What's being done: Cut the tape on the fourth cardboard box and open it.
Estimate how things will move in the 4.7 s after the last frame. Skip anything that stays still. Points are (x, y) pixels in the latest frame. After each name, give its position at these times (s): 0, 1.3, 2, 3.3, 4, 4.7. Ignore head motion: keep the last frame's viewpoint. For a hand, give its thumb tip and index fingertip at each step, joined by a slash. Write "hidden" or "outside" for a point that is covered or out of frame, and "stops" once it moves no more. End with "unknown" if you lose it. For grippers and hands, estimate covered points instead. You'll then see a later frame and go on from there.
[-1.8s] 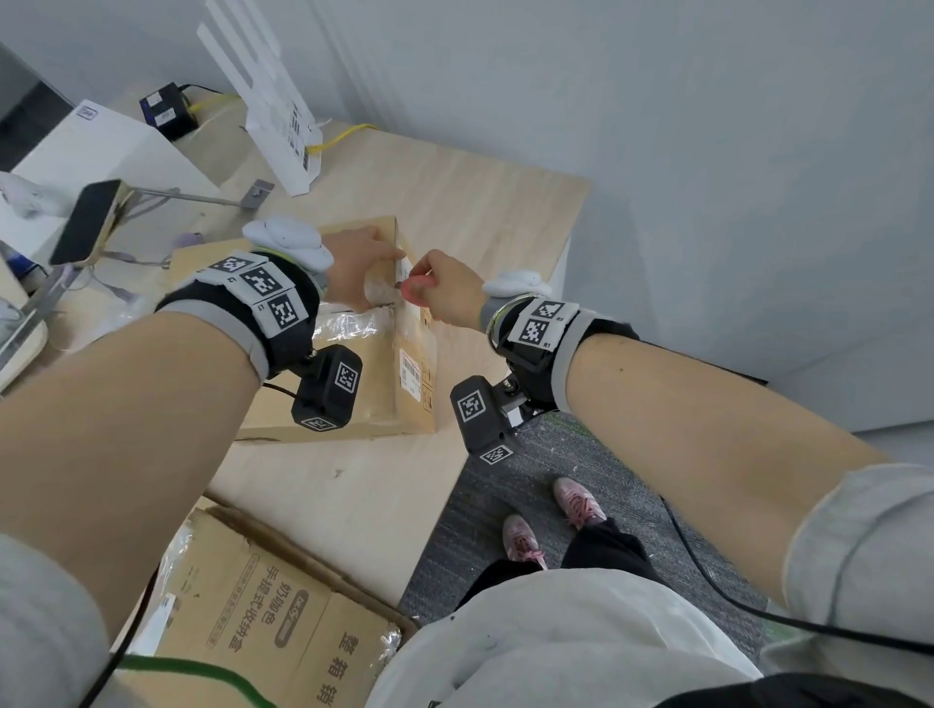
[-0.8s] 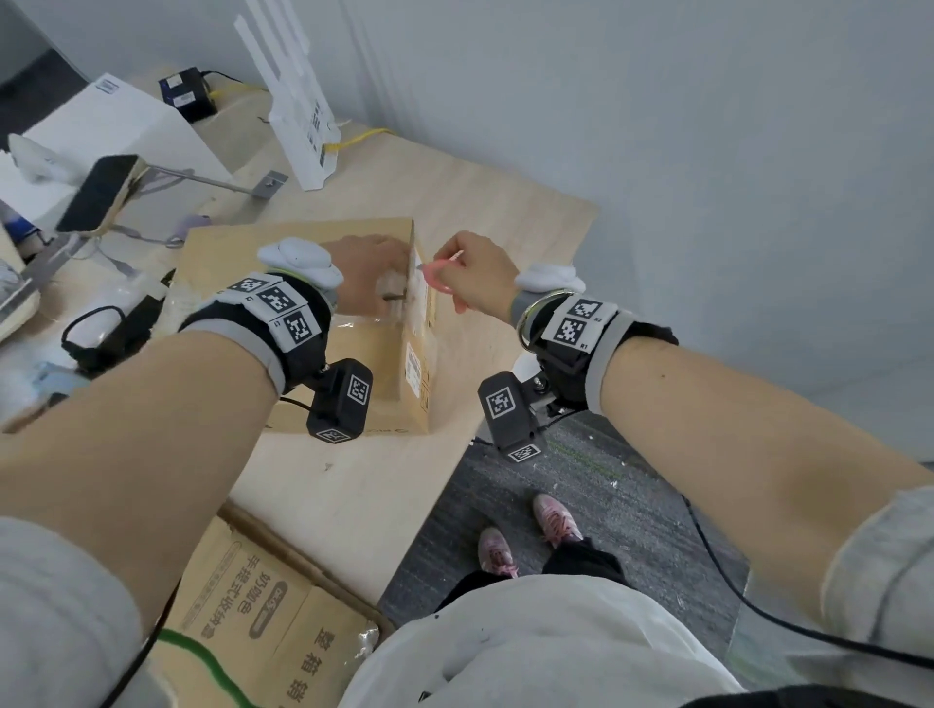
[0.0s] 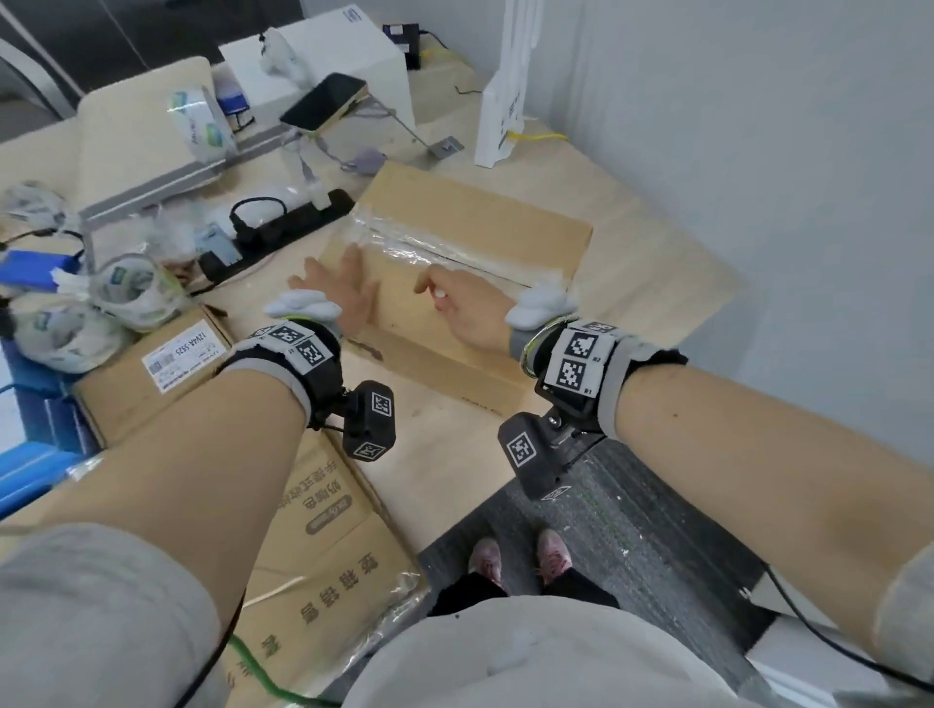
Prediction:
taped brown cardboard box: (452, 285) (574, 293) (520, 295) (535, 266) (535, 270) (531, 276)
small pink box cutter: (435, 292) (646, 317) (654, 258) (632, 321) (619, 327) (616, 331)
left hand: (372, 277)/(345, 246) (493, 338)/(488, 297) (544, 366)/(501, 359) (590, 303)/(580, 295) (594, 310)/(589, 302) (587, 310)/(590, 307)
right hand: (431, 292)/(417, 295) (580, 390)/(618, 318) (642, 298)/(634, 267) (631, 320)/(629, 312) (628, 329)/(629, 322) (619, 331)/(625, 332)

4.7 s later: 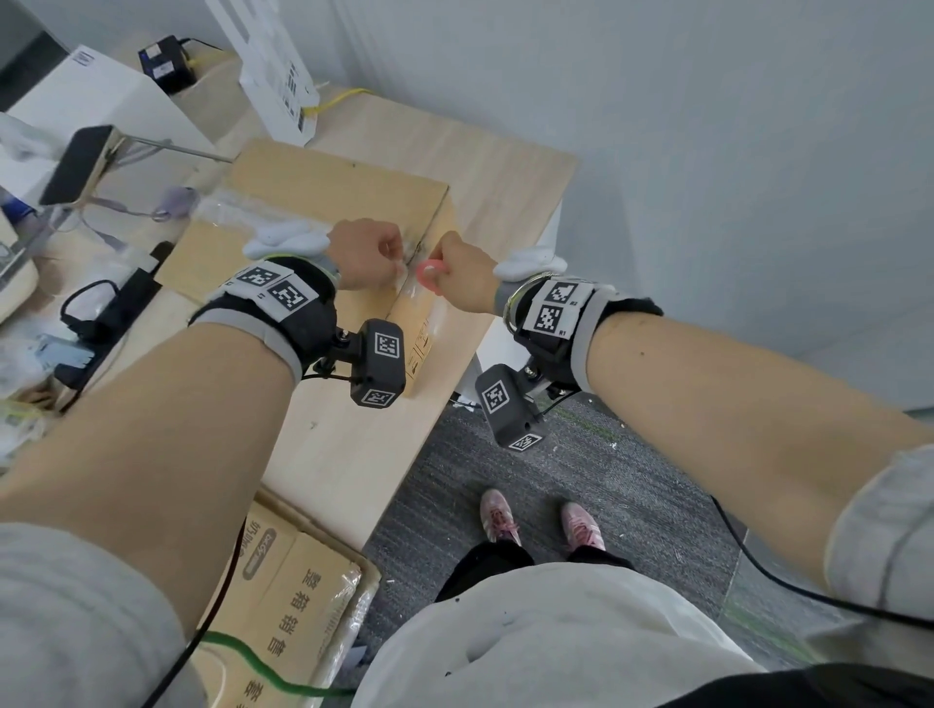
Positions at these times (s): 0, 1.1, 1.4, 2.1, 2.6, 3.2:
taped brown cardboard box: (321, 255) (344, 258) (365, 261) (361, 263) (359, 264) (356, 257)
small pink box cutter: (429, 270) (450, 262) (448, 252) (435, 254) (435, 256) (426, 270)
left hand: (393, 262)/(399, 257) (374, 217)/(387, 185) (400, 270)/(408, 228) (406, 257)/(437, 211) (403, 256)/(434, 209) (401, 233)/(423, 201)
right hand: (428, 269)/(440, 266) (449, 254)/(459, 256) (449, 244)/(458, 249) (433, 242)/(446, 246) (429, 245)/(441, 251) (420, 258)/(435, 259)

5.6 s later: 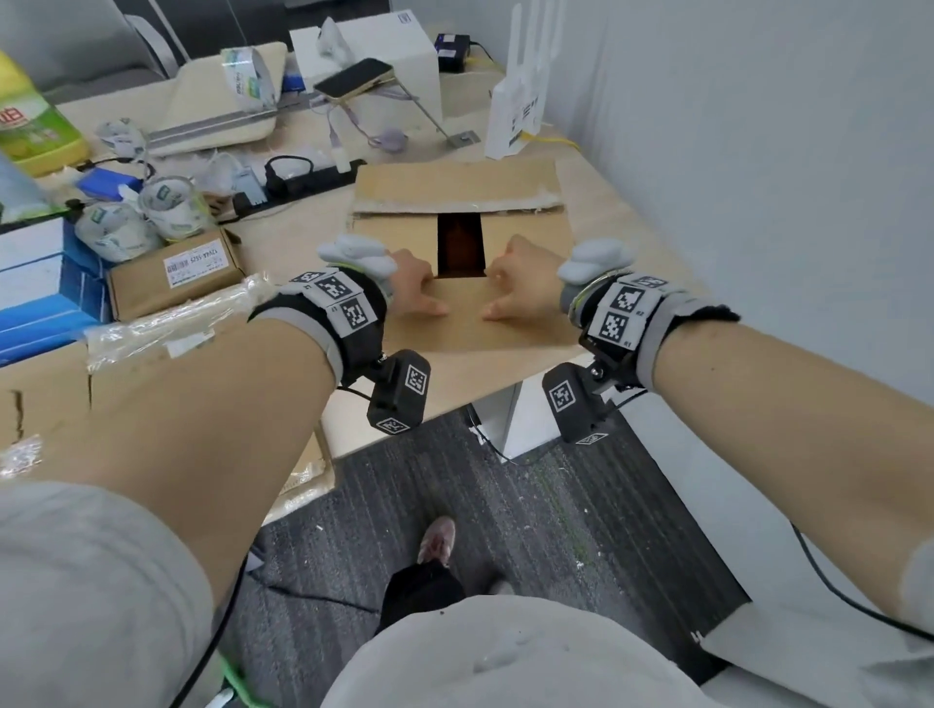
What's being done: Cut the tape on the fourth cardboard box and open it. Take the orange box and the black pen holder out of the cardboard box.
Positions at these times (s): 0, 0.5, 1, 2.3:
taped brown cardboard box: (461, 263) (459, 268) (457, 279) (470, 283)
left hand: (453, 306)/(422, 280) (442, 324)/(438, 305) (419, 276)/(411, 271) (393, 177)/(387, 174)
right hand: (475, 316)/(490, 280) (493, 313)/(497, 304) (488, 258)/(467, 244) (455, 163)/(461, 177)

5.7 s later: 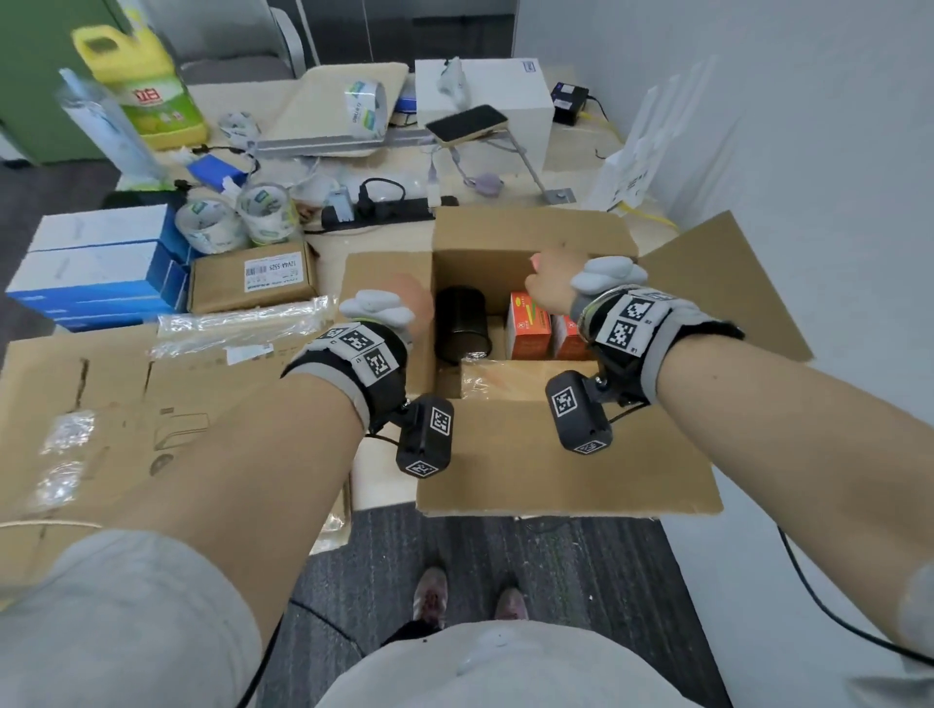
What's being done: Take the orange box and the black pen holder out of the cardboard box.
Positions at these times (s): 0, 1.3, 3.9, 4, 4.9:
taped brown cardboard box: (540, 372) (508, 360) (520, 345) (516, 339) (493, 338)
black mesh pen holder: (463, 324) hidden hidden (352, 207) (366, 228)
right hand: (524, 274)/(532, 285) (372, 355)/(398, 304) (388, 266)/(436, 212) (388, 270)/(438, 216) (380, 263)/(435, 237)

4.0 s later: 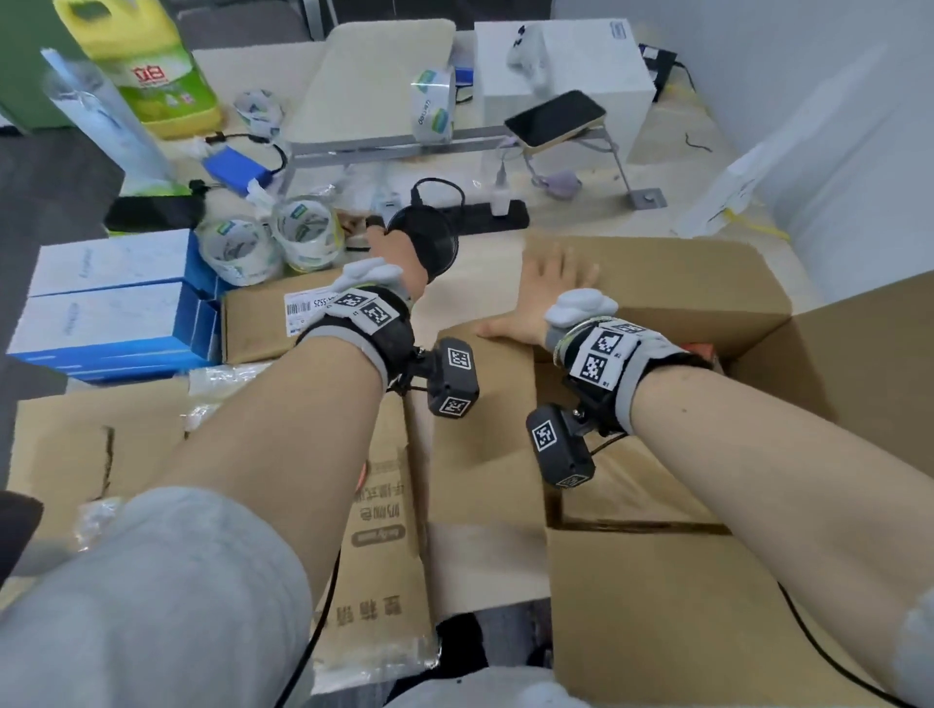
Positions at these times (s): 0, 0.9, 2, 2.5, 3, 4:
taped brown cardboard box: (671, 460) (647, 466) (641, 460) stops
small orange box: hidden hidden hidden (634, 365) (650, 369) (528, 188)
small orange box: (700, 356) (700, 356) (680, 378) (671, 380) (682, 377) (576, 195)
left hand: (404, 238)/(383, 237) (419, 248)/(407, 225) unknown
right hand: (475, 329)/(532, 254) (466, 321)/(524, 277) (672, 392)/(711, 362) (675, 405)/(707, 354) (677, 383)/(703, 356) (570, 206)/(595, 179)

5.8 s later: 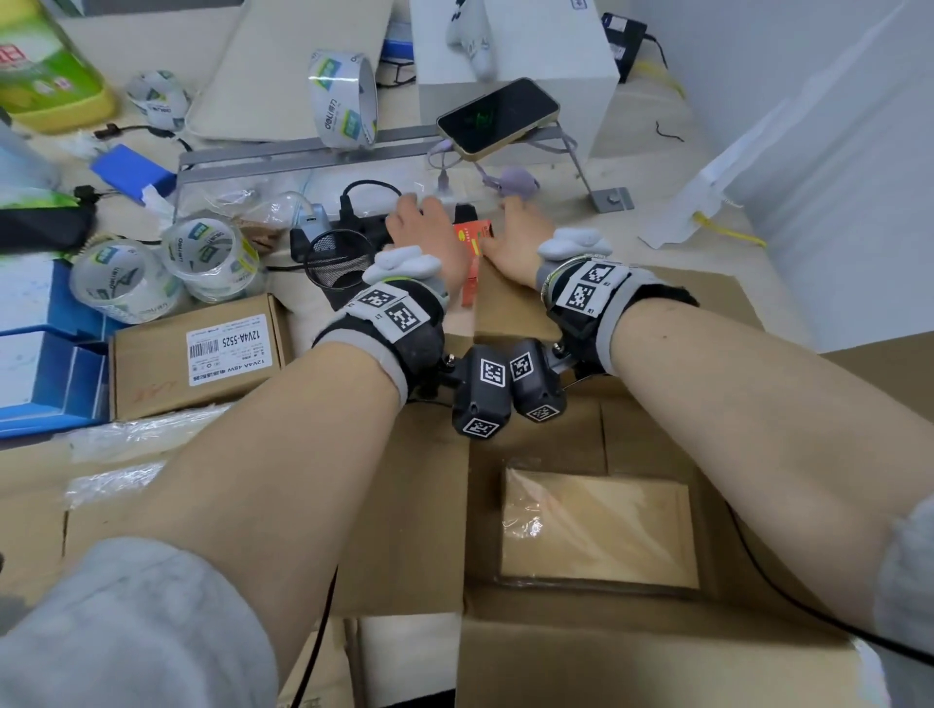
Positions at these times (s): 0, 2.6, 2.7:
small orange box: (466, 251) (465, 292) (465, 292)
small orange box: (486, 234) (529, 290) hidden
plastic-wrapped flat tan box: (598, 530) (625, 341) (623, 308)
right hand: (489, 229)/(508, 206) (746, 373)/(798, 339) (751, 340)/(797, 305)

